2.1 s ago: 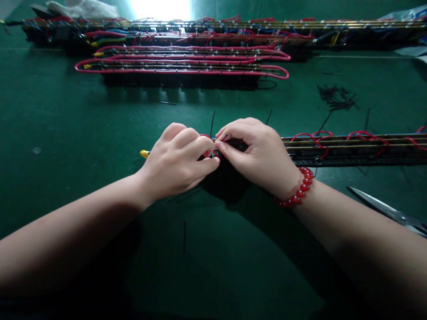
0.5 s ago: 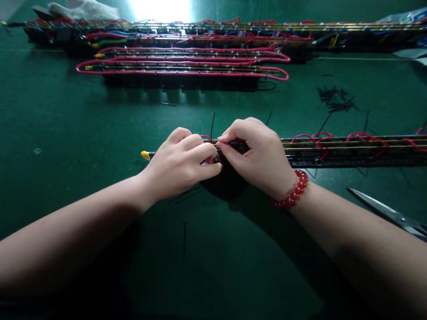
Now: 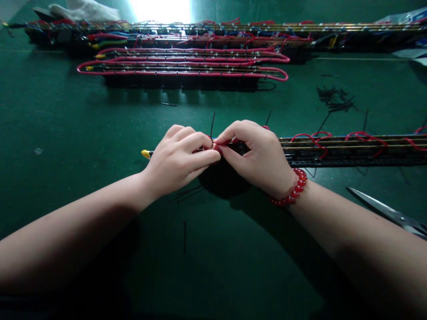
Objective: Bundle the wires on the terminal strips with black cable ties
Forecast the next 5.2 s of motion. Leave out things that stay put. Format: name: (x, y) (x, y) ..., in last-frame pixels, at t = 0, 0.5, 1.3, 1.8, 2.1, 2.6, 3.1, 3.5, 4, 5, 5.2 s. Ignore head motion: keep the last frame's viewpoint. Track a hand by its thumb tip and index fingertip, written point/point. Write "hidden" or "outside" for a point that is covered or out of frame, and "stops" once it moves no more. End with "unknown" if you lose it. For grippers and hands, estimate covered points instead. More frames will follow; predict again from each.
long black terminal strip with wires: (327, 150) (326, 150) (324, 149) (323, 150) (322, 150) (320, 150) (321, 151) (321, 150) (318, 151) (320, 150) (322, 150)
left hand: (214, 159)/(213, 161) (209, 163)/(210, 164) (214, 151)/(210, 155) (213, 152)/(210, 156) (213, 152)/(208, 156) (211, 152)/(207, 157) (213, 150)/(209, 153) (213, 152)/(208, 152) (211, 152)/(210, 151) (210, 154)/(210, 154) (209, 153)/(209, 155)
right hand: (222, 142)/(218, 148) (222, 145)/(217, 150) (221, 149)/(216, 150) (220, 148)/(217, 150) (222, 148)/(216, 151) (220, 148)/(216, 150) stops

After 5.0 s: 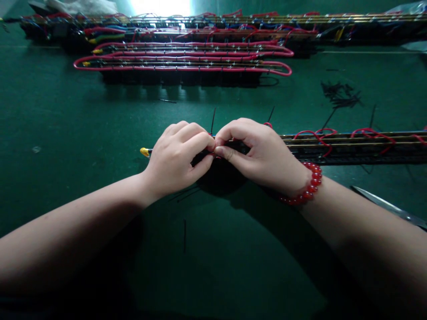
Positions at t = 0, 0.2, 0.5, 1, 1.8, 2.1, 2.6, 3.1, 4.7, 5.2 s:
long black terminal strip with wires: (326, 148) (327, 147) (331, 146) (370, 148) (380, 163) (358, 169) (351, 166) (336, 151) (195, 137) (198, 138)
left hand: (210, 152)/(210, 152) (210, 151)/(209, 152) (207, 151)/(207, 157) (208, 149)/(209, 151) (216, 143)/(219, 139) (219, 145)/(222, 144) (215, 146)/(217, 142) (204, 142)/(204, 135) (111, 138)/(118, 126) unknown
right hand: (217, 148)/(217, 152) (218, 145)/(218, 150) (216, 148)/(219, 152) (226, 130)/(228, 134) (220, 143)/(217, 151) (222, 159)/(222, 164) (219, 164)/(219, 169) (218, 162)/(215, 159) outside outside

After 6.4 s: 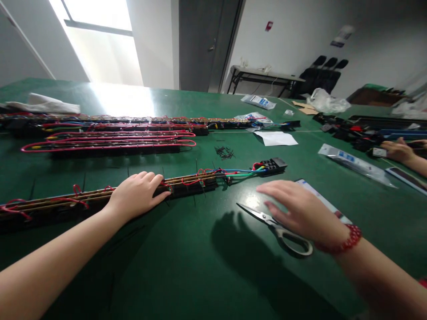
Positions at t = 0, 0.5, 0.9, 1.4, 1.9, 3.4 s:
long black terminal strip with wires: (130, 196) (123, 206) (121, 205) (106, 209) (113, 210) (113, 210)
scissors: (277, 228) (278, 228) (279, 228) (251, 207) (212, 169) (218, 184)
left hand: (168, 191)/(160, 183) (168, 212)/(172, 195) (178, 201)/(174, 187) (140, 207)/(137, 192) (169, 172)/(170, 177) (178, 174)/(178, 175)

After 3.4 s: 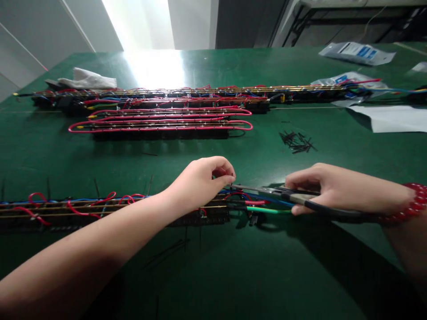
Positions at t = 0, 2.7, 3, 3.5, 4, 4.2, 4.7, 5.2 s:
scissors: (287, 196) (277, 187) (260, 190) (265, 180) (265, 192) (264, 193) (259, 193) (260, 196)
left hand: (231, 177)/(232, 180) (195, 171)/(200, 168) (199, 172)/(201, 173) stops
right hand: (287, 214)/(296, 205) (273, 203)/(285, 197) (259, 206)/(277, 198) (265, 199)/(284, 189) (259, 211)/(278, 201) (260, 213)/(283, 201) (250, 215)/(270, 204) (252, 216)/(277, 201)

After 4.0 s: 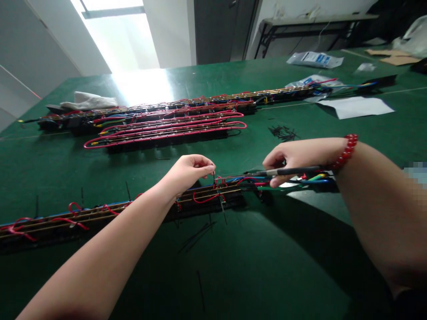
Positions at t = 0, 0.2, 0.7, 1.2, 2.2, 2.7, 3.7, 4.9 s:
scissors: (270, 173) (269, 174) (265, 175) (267, 176) (263, 179) (259, 180) (258, 180) (276, 189)
left hand: (216, 167)/(215, 169) (216, 167)/(214, 170) (216, 167)/(215, 169) (216, 167)/(214, 169) (216, 167)/(214, 169) (217, 167)/(214, 168) (214, 168)/(213, 169) (210, 196)/(211, 186)
right hand: (269, 187)/(281, 179) (270, 189)/(284, 178) (263, 192)/(275, 183) (265, 192)/(280, 179) (262, 192)/(276, 180) (259, 195)/(275, 181) (259, 196)/(269, 185) (284, 211)/(303, 200)

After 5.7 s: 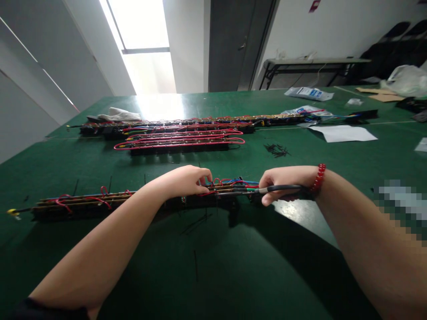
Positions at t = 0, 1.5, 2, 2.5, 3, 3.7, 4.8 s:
scissors: (259, 190) (248, 181) (220, 179) (214, 182) stops
left hand: (207, 191)/(211, 184) (175, 175)/(174, 177) (177, 178)/(177, 178) (178, 174)/(185, 167) (177, 171)/(180, 167) (176, 171)/(178, 169) (174, 171)/(174, 166)
right hand: (260, 206)/(274, 199) (244, 196)/(257, 187) (213, 192)/(230, 185) (210, 193)/(225, 186) (207, 192)/(221, 186) stops

